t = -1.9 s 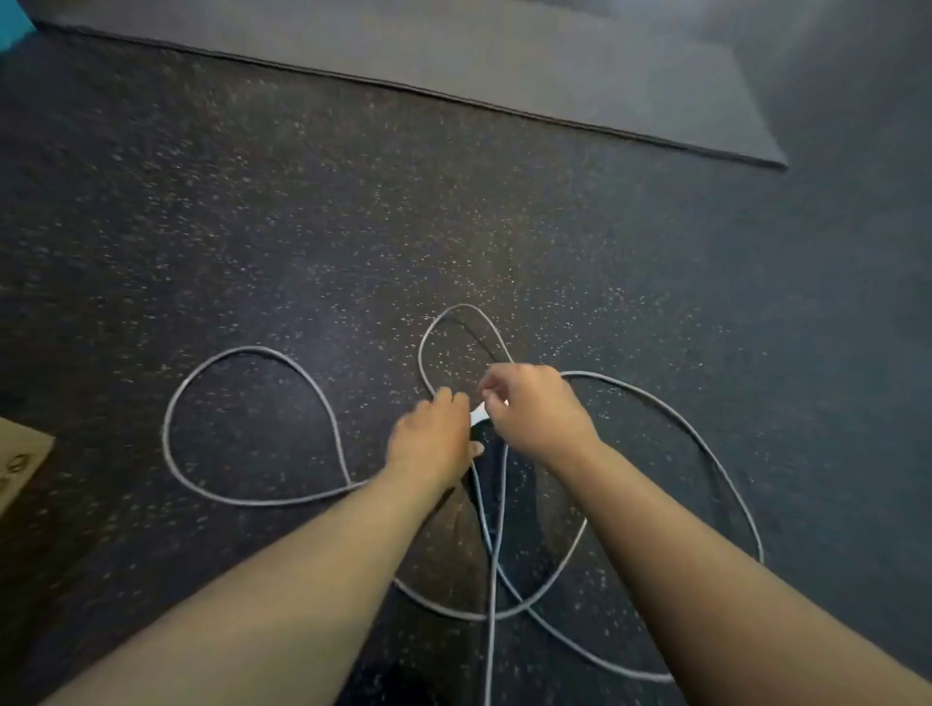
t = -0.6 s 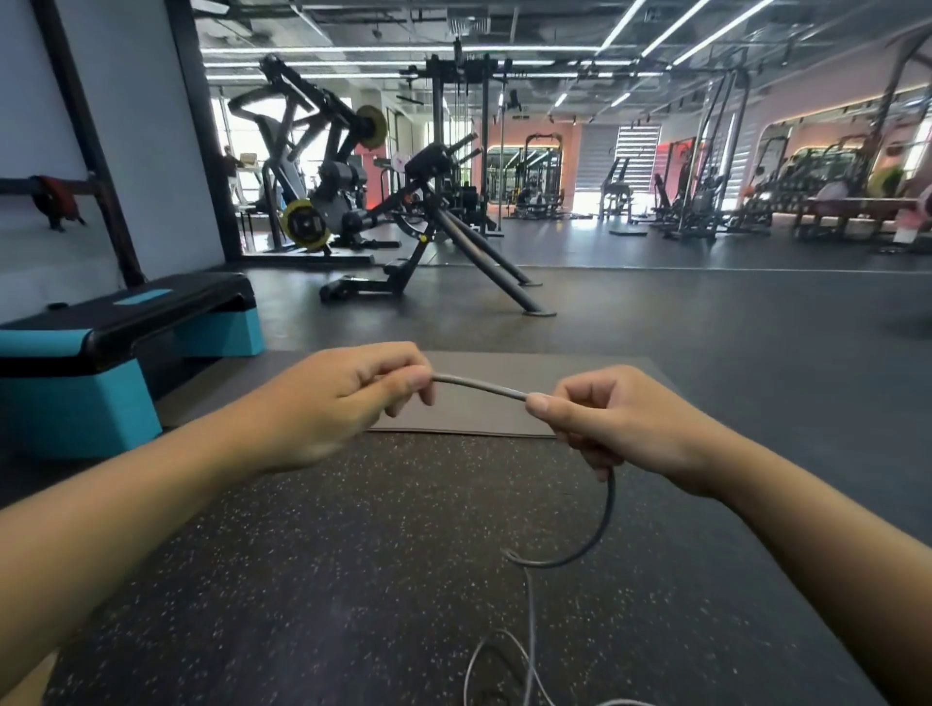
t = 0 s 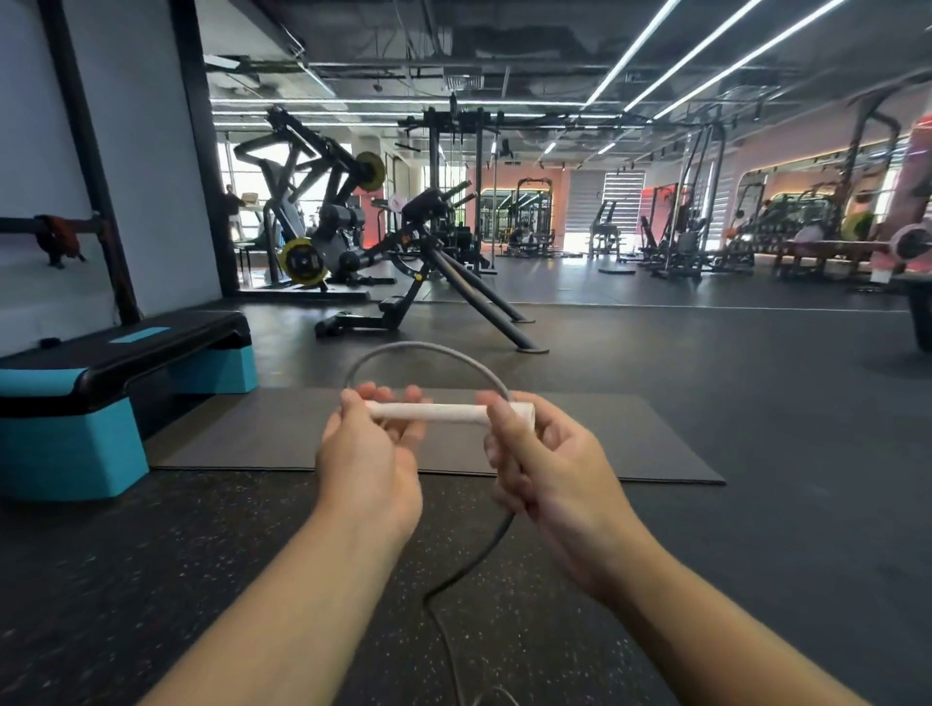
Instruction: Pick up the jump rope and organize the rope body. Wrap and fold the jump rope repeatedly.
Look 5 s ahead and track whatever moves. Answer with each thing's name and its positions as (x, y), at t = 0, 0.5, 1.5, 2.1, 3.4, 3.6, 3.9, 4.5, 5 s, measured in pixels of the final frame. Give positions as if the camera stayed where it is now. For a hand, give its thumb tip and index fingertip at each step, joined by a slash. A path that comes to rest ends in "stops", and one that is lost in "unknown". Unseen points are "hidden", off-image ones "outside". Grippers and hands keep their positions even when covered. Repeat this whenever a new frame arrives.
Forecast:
grey jump rope with a white handle: (451, 422) (472, 466) (481, 369) (488, 472) (539, 402) (537, 445) (535, 427) (481, 452) (486, 291)
left hand: (356, 397)/(374, 387) (563, 377)/(526, 392) (400, 372)/(429, 389) (560, 342)/(506, 399) (515, 367)/(539, 234) (521, 364)/(585, 285) (460, 363)/(474, 365) (526, 385)/(489, 427) (437, 287)/(471, 298)
right hand: (486, 406)/(475, 417) (496, 424)/(506, 359) (545, 337)/(533, 359) (504, 380)/(508, 402) (525, 358)/(554, 395) (536, 376)/(557, 393) (544, 386)/(558, 408) (599, 375)/(638, 405) (594, 350)/(522, 365)

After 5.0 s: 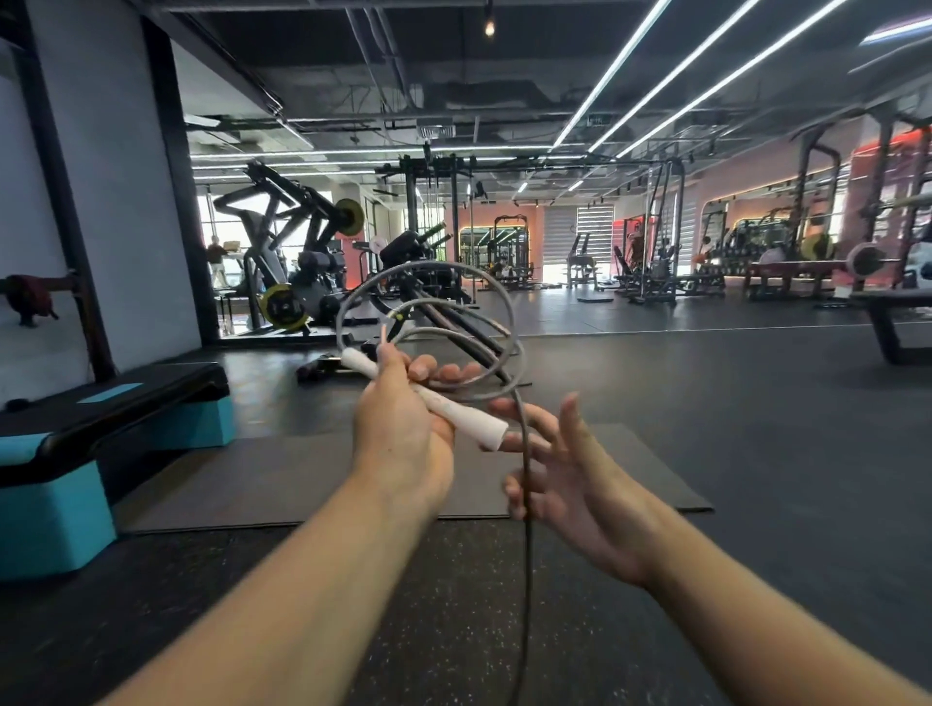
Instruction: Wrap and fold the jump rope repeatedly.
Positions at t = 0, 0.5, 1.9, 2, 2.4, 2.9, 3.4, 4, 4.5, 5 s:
grey jump rope with a white handle: (437, 349) (443, 378) (495, 498) (492, 496) (528, 523) (396, 512) (428, 367) (466, 390) (501, 505) (507, 520)
left hand: (391, 347)/(423, 357) (460, 405)/(473, 413) (480, 370)/(485, 392) (476, 384)/(476, 393) (509, 478)/(505, 468) (419, 459)/(369, 479) (407, 364)/(448, 371) (453, 379)/(397, 300) (544, 369)/(510, 401) (538, 397)/(532, 443)
right hand: (538, 406)/(479, 418) (492, 371)/(495, 378) (492, 470)/(516, 483) (491, 467)/(530, 488) (501, 487)/(514, 485) (583, 436)/(650, 448) (487, 407)/(460, 420) (495, 397)/(516, 422) (489, 437)/(508, 457) (492, 462)/(488, 416)

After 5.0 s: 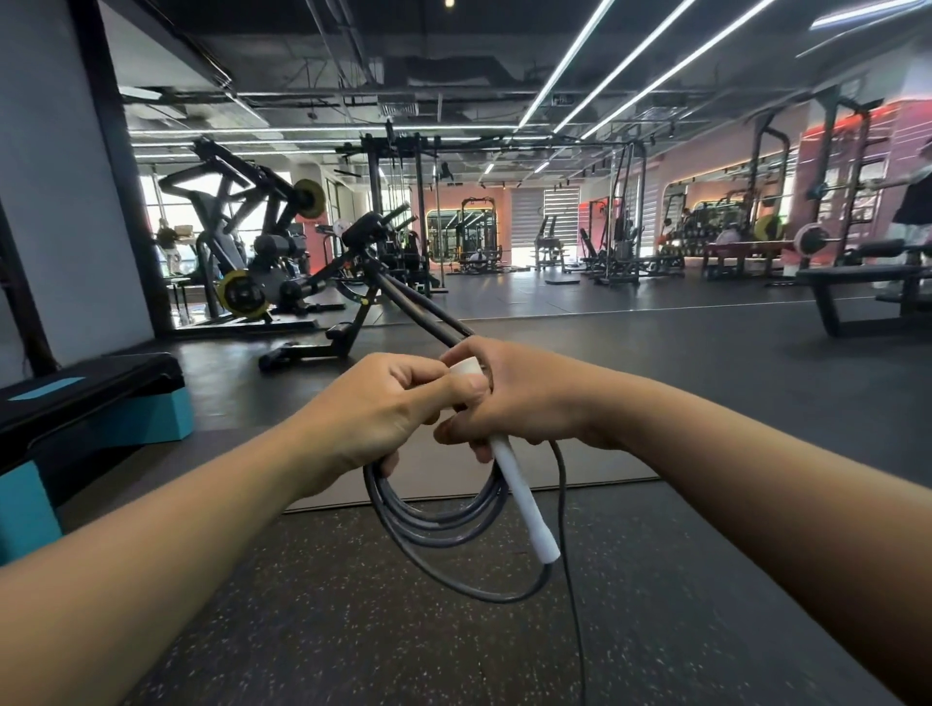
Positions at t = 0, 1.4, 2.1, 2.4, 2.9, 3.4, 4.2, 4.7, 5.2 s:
grey jump rope with a white handle: (454, 492) (425, 427) (440, 322) (438, 355) (432, 483) (490, 520) (354, 367) (411, 330) (436, 453)
left hand: (481, 367)/(478, 415) (399, 381)/(381, 393) (422, 364)/(423, 381) (427, 380)/(291, 303) (461, 415)/(465, 417) (523, 424)/(510, 444) (290, 288)/(296, 325) (334, 322)/(389, 346) (398, 430)/(386, 321)
right hand: (439, 435)/(437, 391) (547, 325)/(596, 390) (434, 359)/(418, 380) (462, 373)/(463, 427) (465, 422)/(504, 431) (454, 337)/(468, 346) (529, 371)/(573, 397) (410, 344)/(400, 373) (416, 437)/(465, 453)

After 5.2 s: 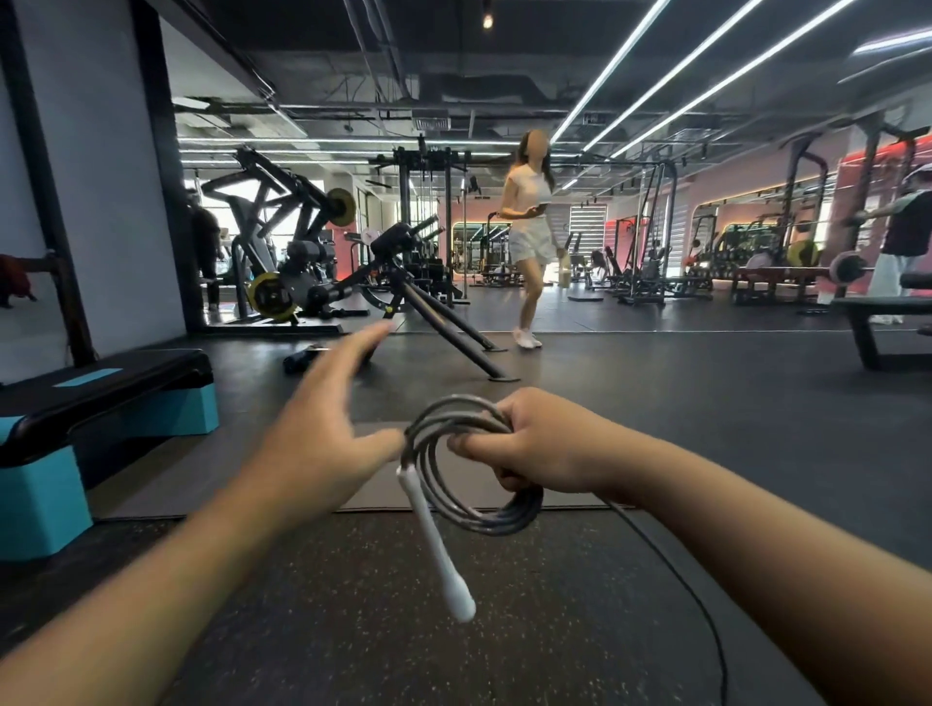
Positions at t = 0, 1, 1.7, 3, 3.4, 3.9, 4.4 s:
grey jump rope with a white handle: (469, 466) (386, 477) (446, 318) (491, 481) (445, 514) (440, 377) (444, 309)
left hand: (435, 440)/(427, 333) (435, 325)/(363, 388) (335, 299)/(399, 343) (478, 438)/(487, 392) (509, 459)/(466, 477) (402, 326)/(396, 361) (386, 278)/(419, 321)
right hand: (449, 449)/(498, 468) (545, 436)/(576, 458) (463, 348)/(466, 351) (489, 432)/(494, 435) (505, 413)/(531, 432) (558, 342)/(529, 394) (549, 334)/(493, 369)

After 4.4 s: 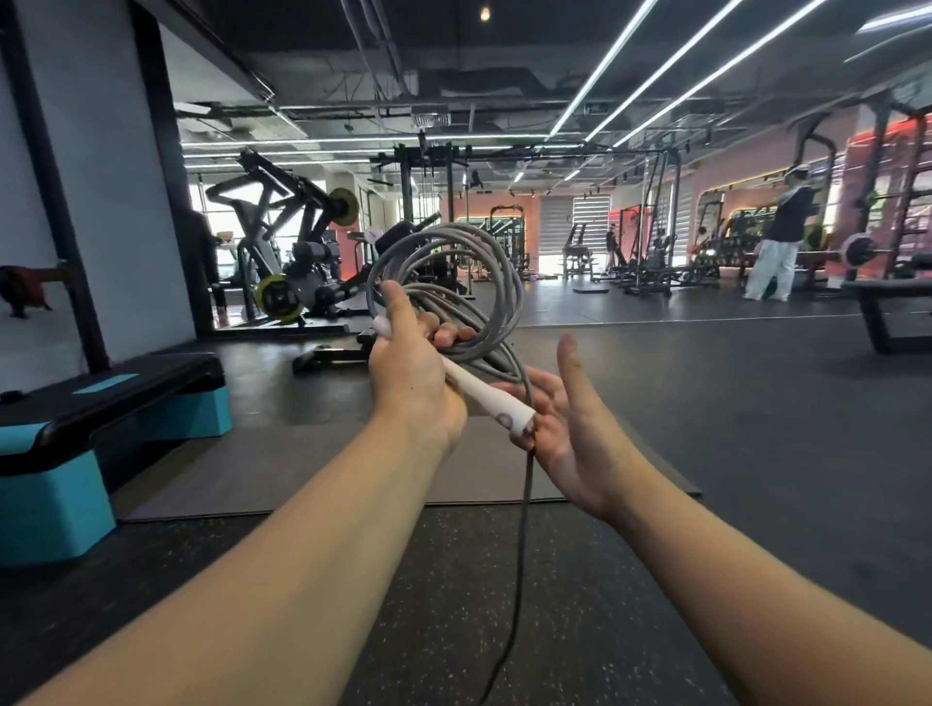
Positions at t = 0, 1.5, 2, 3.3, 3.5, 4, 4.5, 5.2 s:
grey jump rope with a white handle: (451, 309) (553, 443) (501, 439) (470, 374) (479, 341) (464, 314) (420, 304) (484, 356)
left hand: (395, 281)/(429, 321) (518, 440)/(564, 281) (470, 366)/(474, 362) (449, 325)/(435, 347) (449, 307)/(446, 328) (419, 294)/(433, 316) (396, 329)/(445, 326) (461, 364)/(366, 290)
right hand: (553, 329)/(500, 364) (506, 399)/(510, 387) (510, 416)/(518, 406) (572, 320)/(593, 374) (565, 336)/(559, 373) (555, 317)/(541, 353) (516, 308)/(473, 328) (514, 349)/(516, 352)

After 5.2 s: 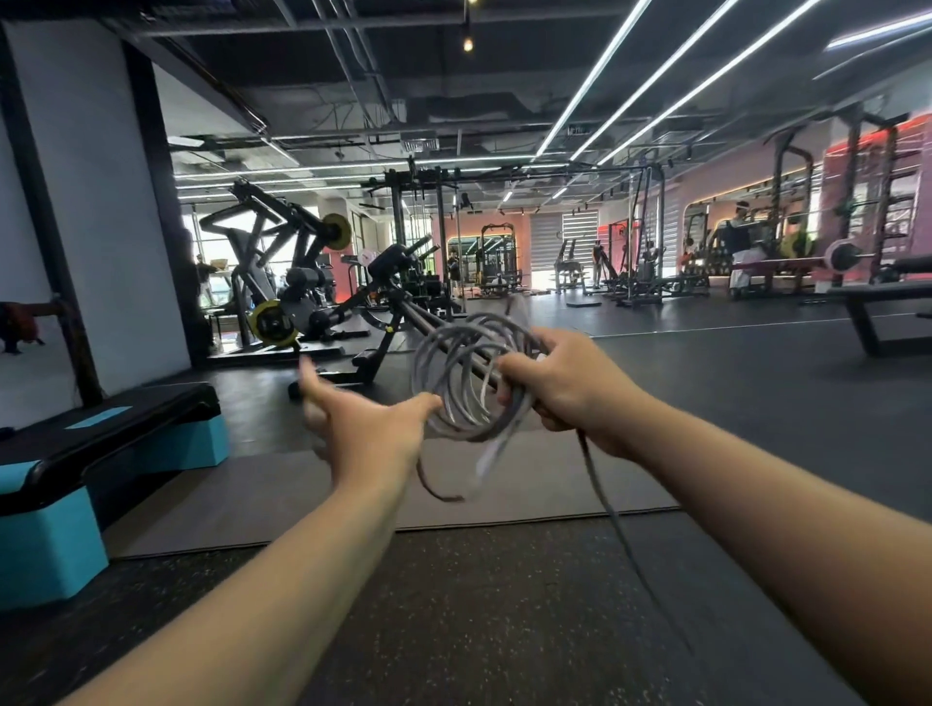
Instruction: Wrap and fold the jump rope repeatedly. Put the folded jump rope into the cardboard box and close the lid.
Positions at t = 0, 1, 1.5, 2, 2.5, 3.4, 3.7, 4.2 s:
grey jump rope with a white handle: (473, 381) (495, 499) (492, 532) (491, 537) (451, 451) (402, 498) (346, 529) outside
left hand: (450, 391)/(355, 322) (497, 421)/(527, 387) (508, 438)/(505, 406) (536, 391)/(528, 427) (416, 342)/(439, 370) (387, 438)/(390, 398) (346, 491)/(330, 489) outside
right hand: (503, 374)/(504, 377) (512, 431)/(493, 297) (501, 461)/(480, 296) (476, 451)/(473, 276) (501, 400)/(501, 418) (400, 449)/(418, 451) (352, 491)/(346, 476) outside

